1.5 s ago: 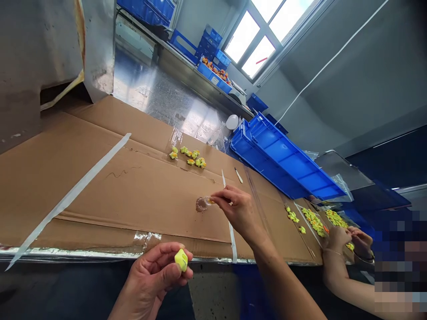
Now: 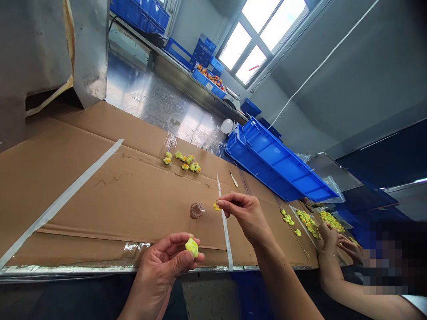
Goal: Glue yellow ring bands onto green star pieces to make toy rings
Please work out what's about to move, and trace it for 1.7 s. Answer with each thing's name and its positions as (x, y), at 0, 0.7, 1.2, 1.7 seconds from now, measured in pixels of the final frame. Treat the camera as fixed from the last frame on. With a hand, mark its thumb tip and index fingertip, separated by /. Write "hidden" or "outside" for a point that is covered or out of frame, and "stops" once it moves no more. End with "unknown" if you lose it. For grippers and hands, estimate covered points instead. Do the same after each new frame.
yellow ring band: (216, 206) (197, 241) (194, 241) (193, 243)
left hand: (196, 248)/(193, 237) (187, 254)/(185, 237) stops
right hand: (218, 201)/(218, 204) (197, 236)/(198, 236) (194, 236)/(195, 238) (193, 238)/(192, 242)

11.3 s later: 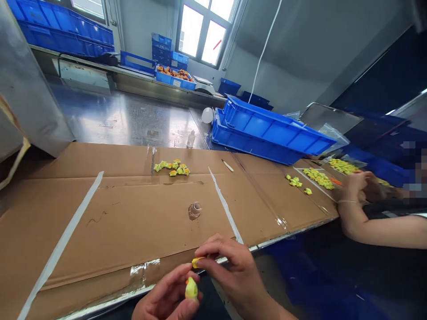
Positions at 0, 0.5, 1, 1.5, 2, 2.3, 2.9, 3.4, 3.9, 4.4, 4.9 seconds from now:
green star piece: hidden hidden (176, 262) (170, 268) (167, 269) (168, 269) (167, 269) (170, 265) stops
yellow ring band: (197, 262) (203, 232) (208, 209) (199, 202) (197, 204) (197, 205) (197, 204) (202, 203) stops
right hand: (196, 260)/(194, 259) (195, 274)/(192, 265) (210, 206)/(207, 206) (201, 199)/(197, 202) (199, 200)/(196, 203) (199, 201)/(196, 203) (198, 201)/(195, 204) (200, 198)/(203, 201) stops

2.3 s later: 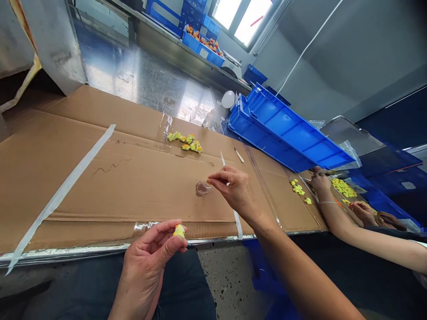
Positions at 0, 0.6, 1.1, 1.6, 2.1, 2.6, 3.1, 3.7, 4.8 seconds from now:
yellow ring band: (207, 182) (208, 182) (216, 180) (219, 181) (218, 178) (216, 181) (200, 225) (187, 230) (185, 231)
right hand: (210, 179)/(207, 180) (209, 179)/(206, 181) (216, 175)/(217, 179) (220, 175)/(220, 177) (218, 173)/(221, 177) (217, 176)/(219, 180) (197, 215)/(201, 217) (186, 222)/(188, 223) (189, 228)/(182, 233)

